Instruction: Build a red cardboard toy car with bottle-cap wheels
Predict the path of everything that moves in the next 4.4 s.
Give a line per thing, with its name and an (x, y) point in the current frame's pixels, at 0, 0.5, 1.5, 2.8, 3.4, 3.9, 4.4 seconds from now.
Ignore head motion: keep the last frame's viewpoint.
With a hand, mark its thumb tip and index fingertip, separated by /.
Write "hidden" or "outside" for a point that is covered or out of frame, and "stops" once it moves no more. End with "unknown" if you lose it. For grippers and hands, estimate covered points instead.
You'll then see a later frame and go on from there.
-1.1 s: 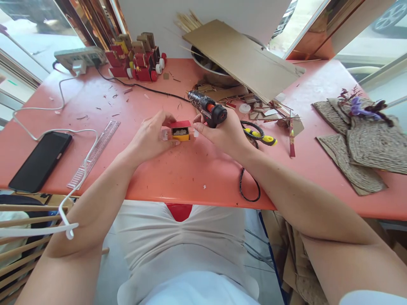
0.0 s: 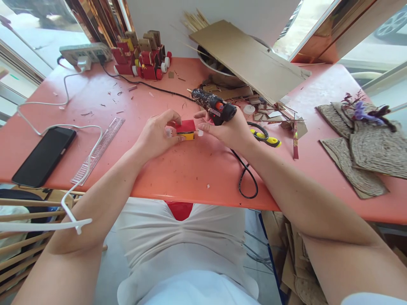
black hot glue gun: (214, 106) (210, 108) (209, 110) (204, 109) (200, 109) (203, 107) (201, 103)
left hand: (182, 138)/(177, 126) (184, 138)/(177, 126) (180, 135)/(178, 135) (173, 131)/(179, 137) (173, 133)/(180, 139) (171, 138)/(183, 137) (168, 139)/(182, 138)
right hand: (190, 128)/(208, 122) (189, 134)/(209, 127) (189, 134)/(201, 123) (186, 131)/(195, 121) (181, 130)/(194, 119) (186, 127)/(197, 119) (187, 124)/(194, 116)

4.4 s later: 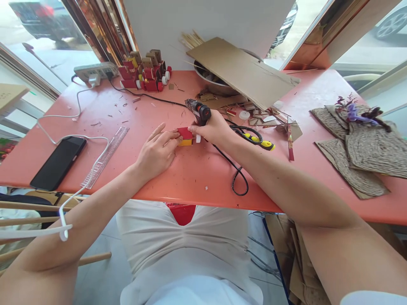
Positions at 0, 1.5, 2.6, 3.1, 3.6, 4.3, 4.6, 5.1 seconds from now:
black hot glue gun: (199, 111) (192, 113) (315, 150) (295, 159) (296, 157) (299, 151) stops
left hand: (169, 145)/(182, 143) (172, 151)/(189, 138) (182, 156)/(190, 142) (182, 156)/(193, 130) (182, 163)/(190, 141) (182, 163)/(187, 137) (181, 164)/(189, 141) (182, 164)/(184, 143)
right hand: (187, 131)/(193, 123) (183, 128)/(191, 121) (311, 155)/(330, 149) (291, 167)/(297, 161) unknown

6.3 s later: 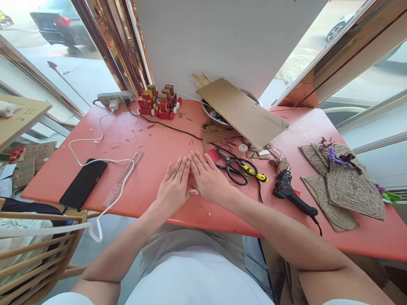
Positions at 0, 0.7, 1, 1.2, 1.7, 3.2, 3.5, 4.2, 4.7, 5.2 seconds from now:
red and yellow cardboard toy car: hidden hidden hidden hidden (192, 163) (188, 147) (187, 144) (179, 146) stops
left hand: (191, 185)/(188, 162) (191, 185)/(188, 161) (191, 185)/(189, 162) (191, 187)/(188, 161) (176, 162)/(171, 143) (190, 141)/(190, 146) (183, 137)/(182, 141) (176, 152)/(179, 137) (166, 151)/(170, 145) (168, 150)/(172, 144)
right hand: (185, 185)/(183, 158) (184, 186)/(184, 157) (184, 188)/(185, 157) (187, 180)/(184, 157) (192, 167)/(186, 161) (215, 134)/(216, 157) (213, 136)/(219, 140) (204, 148)/(212, 159) (194, 156)/(188, 143) (190, 149)/(186, 148)

